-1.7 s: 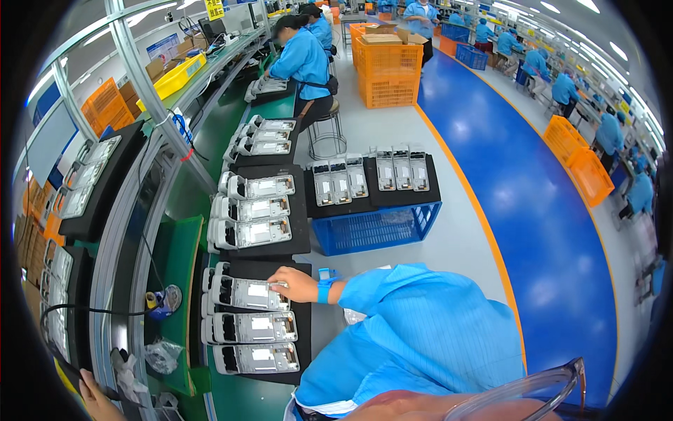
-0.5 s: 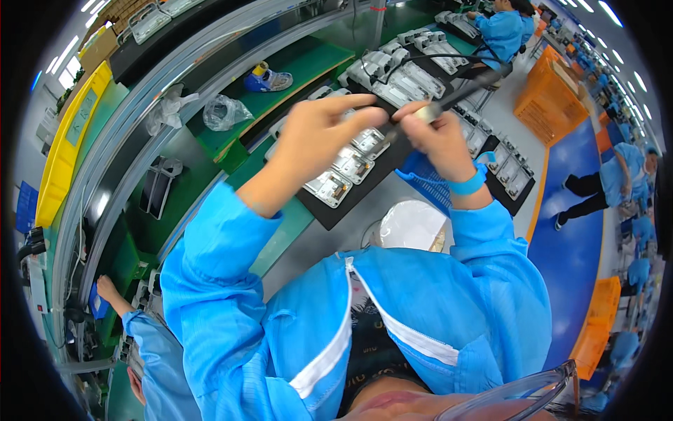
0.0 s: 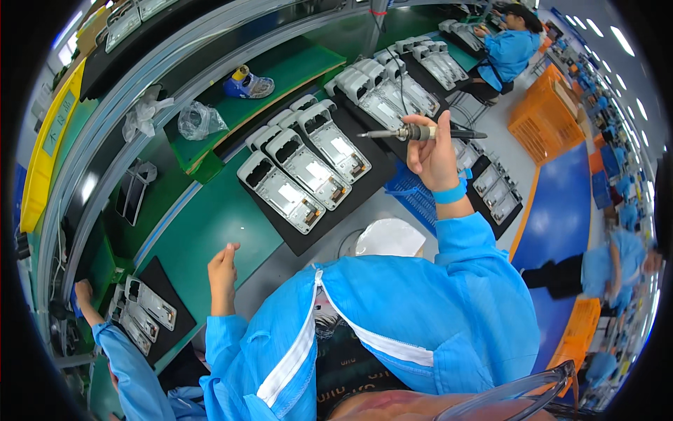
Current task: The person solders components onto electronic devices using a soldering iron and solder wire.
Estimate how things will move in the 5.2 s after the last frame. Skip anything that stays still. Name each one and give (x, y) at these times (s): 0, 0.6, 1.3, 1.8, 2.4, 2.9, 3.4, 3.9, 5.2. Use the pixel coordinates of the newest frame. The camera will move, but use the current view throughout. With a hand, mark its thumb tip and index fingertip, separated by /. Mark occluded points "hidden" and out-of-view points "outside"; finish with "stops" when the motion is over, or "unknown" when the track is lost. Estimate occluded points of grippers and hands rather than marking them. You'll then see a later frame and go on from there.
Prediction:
soldering iron: (421, 133) (370, 140) (352, 138) (352, 139) (351, 138) (350, 137) (350, 144) (325, 160) (329, 158)
left hand: (230, 244)/(238, 247) (240, 216)/(234, 213) (256, 218)/(248, 215) unknown
right hand: (442, 114)/(409, 125) (362, 131)/(360, 135) (346, 132)/(347, 135) (346, 134)/(347, 136) (345, 133)/(346, 135) (344, 133)/(345, 135) (344, 141)/(346, 142) (320, 159)/(321, 158) (324, 160)/(326, 158)

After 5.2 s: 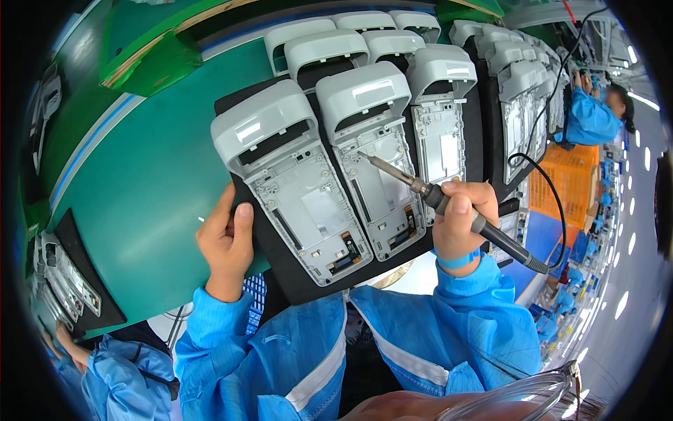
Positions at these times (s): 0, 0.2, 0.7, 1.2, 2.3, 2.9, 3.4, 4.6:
soldering iron: (452, 205) (405, 236) (367, 224) (365, 222) (528, 293) (588, 338) (617, 333) (615, 317)
left hand: (245, 204)/(230, 182) (252, 202)/(236, 182) (256, 198)/(242, 179) (257, 199)/(244, 178) (255, 192)/(243, 172) (262, 185)/(254, 168) (154, 175)/(161, 154) (211, 4)/(207, 3)
right hand: (445, 204)/(443, 193) (390, 233)/(395, 218) (345, 221)/(354, 207) (345, 219)/(354, 207) (548, 275)/(532, 270) (625, 320)/(607, 329) unknown

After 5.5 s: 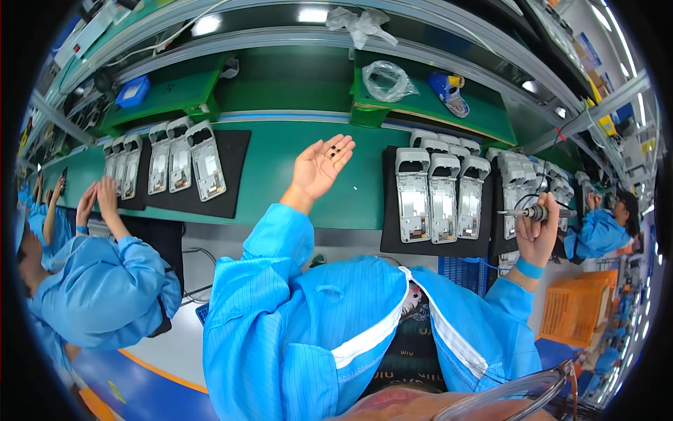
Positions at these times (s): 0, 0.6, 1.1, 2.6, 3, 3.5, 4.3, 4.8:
soldering iron: (536, 213) (532, 203) (513, 188) (258, 242) (232, 297) (284, 261) (342, 187) (313, 192)
black foam tray with open housings: (193, 168) (193, 168) (189, 162) (231, 172) stops
grey plastic device housing: (159, 158) (159, 158) (156, 162) (162, 161) (168, 159) (176, 155) (178, 153) (170, 162)
grey plastic device housing: (181, 156) (181, 156) (176, 156) (209, 152) (209, 152) (220, 144) (224, 151) (217, 150)
left hand: (323, 141)/(344, 136) (250, 207)/(260, 205) (236, 184)/(231, 178) (146, 173)/(147, 172) (167, 173)/(166, 166) (166, 139)/(169, 138) (208, 97)/(204, 119) (198, 98)/(198, 119)
right hand: (552, 196)/(544, 205) (550, 186)/(541, 195) (532, 171)/(520, 178) (287, 119)/(258, 184) (243, 238)/(225, 270) (322, 202)/(291, 234) (383, 147)/(356, 163) (341, 151)/(324, 166)

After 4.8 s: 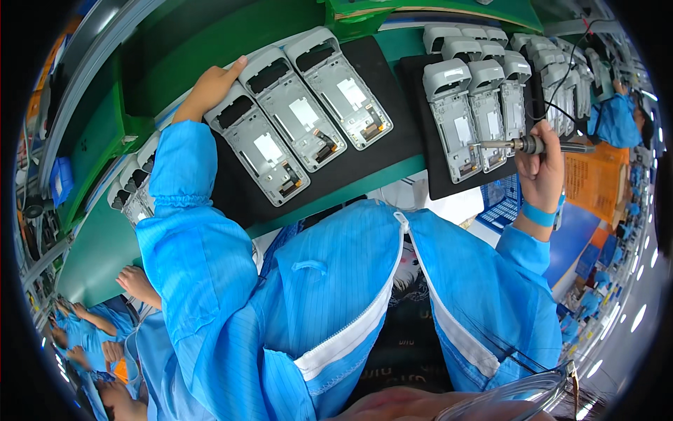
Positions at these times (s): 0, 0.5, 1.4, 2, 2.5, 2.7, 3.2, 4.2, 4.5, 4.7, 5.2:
soldering iron: (532, 145) (538, 147) (536, 151) (540, 161) (534, 139) (487, 123) (534, 156) (581, 176) (577, 191) (586, 202) (573, 216)
black foam tray with three grey housings: (484, 121) (484, 121) (484, 121) (484, 121) (484, 121) (484, 121) (484, 121) (484, 121) (468, 113) (467, 115) (476, 116)
left hand: (246, 58)/(238, 84) (257, 28)/(267, 32) outside outside (361, 173)/(361, 154) (373, 168)/(377, 150) (375, 159)/(365, 136) (414, 177)/(397, 150) (419, 167)/(401, 138) (418, 151)/(398, 138) (427, 149)/(411, 135)
right hand: (549, 126)/(537, 131) (548, 127)/(540, 140) (543, 134)/(536, 146) (546, 143)/(540, 154) (544, 126)/(533, 131) (490, 105)/(480, 114) (560, 150)/(544, 142) (589, 167)/(581, 170) (586, 181)/(578, 185) (594, 192)/(587, 196) (585, 209)/(577, 210)

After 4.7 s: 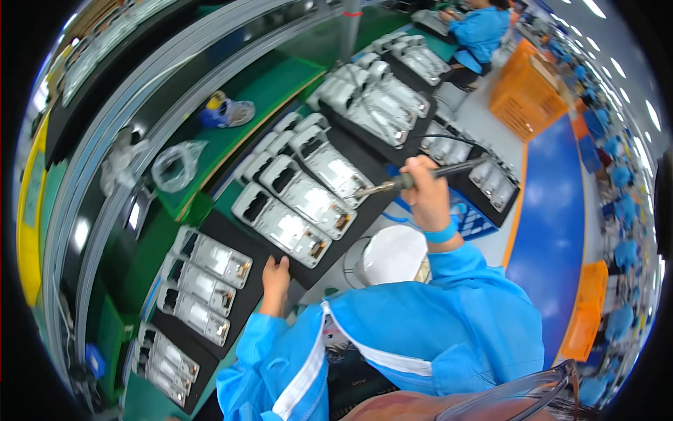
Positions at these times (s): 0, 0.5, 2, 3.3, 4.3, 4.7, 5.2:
soldering iron: (412, 179) (410, 206) (396, 224) (359, 212) (151, 359) (164, 225) (239, 115)
black foam tray with three grey housings: (310, 202) (310, 200) (313, 192) (313, 185) stops
left hand: (287, 259)/(276, 258) (294, 252)/(281, 250) (279, 223)/(267, 222) (248, 201)/(245, 198) (198, 293)/(165, 266) (210, 276)/(211, 261) (198, 287)/(201, 276)
right hand: (411, 161)/(407, 173) (417, 186)/(409, 197) (411, 210)/(396, 216) (360, 196)/(358, 205) (144, 373)/(153, 367) (157, 214)/(161, 225) (234, 104)/(235, 111)

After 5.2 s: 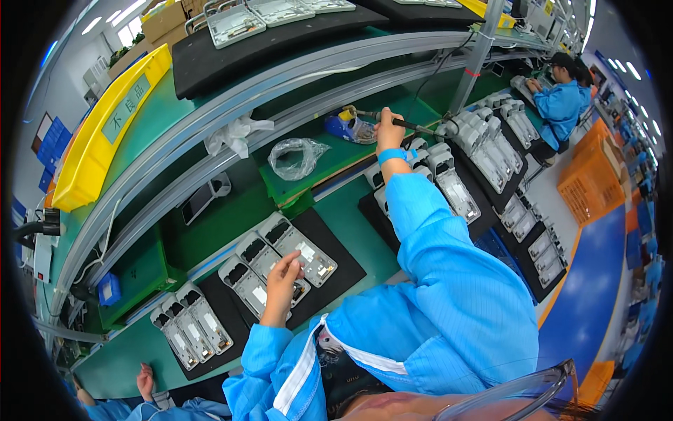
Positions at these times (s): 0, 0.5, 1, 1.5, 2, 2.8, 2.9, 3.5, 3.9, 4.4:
soldering iron: (389, 119) (361, 112) hidden hidden hidden hidden hidden hidden hidden hidden
black foam tray with three grey housings: (436, 195) (436, 195) (436, 195) (436, 195) (436, 195) (436, 213) (436, 213) (427, 211) (430, 217) (426, 225)
left hand: (296, 262)/(300, 254) (298, 288)/(300, 279) (303, 296)/(305, 288) (343, 254)/(345, 251) (370, 235)/(364, 242) (364, 227)/(367, 237) (365, 226)/(370, 235) (351, 225)/(357, 230) (356, 230)/(356, 238) (359, 234)/(357, 243)
right hand: (388, 107)/(385, 114) (358, 102)/(357, 110) (343, 122)/(338, 131) (474, 228)/(466, 229) (493, 232)/(488, 241) (481, 214)/(470, 212) (480, 215)/(469, 213) (473, 224)/(463, 222) (481, 223)/(467, 227) (465, 219)/(464, 219)

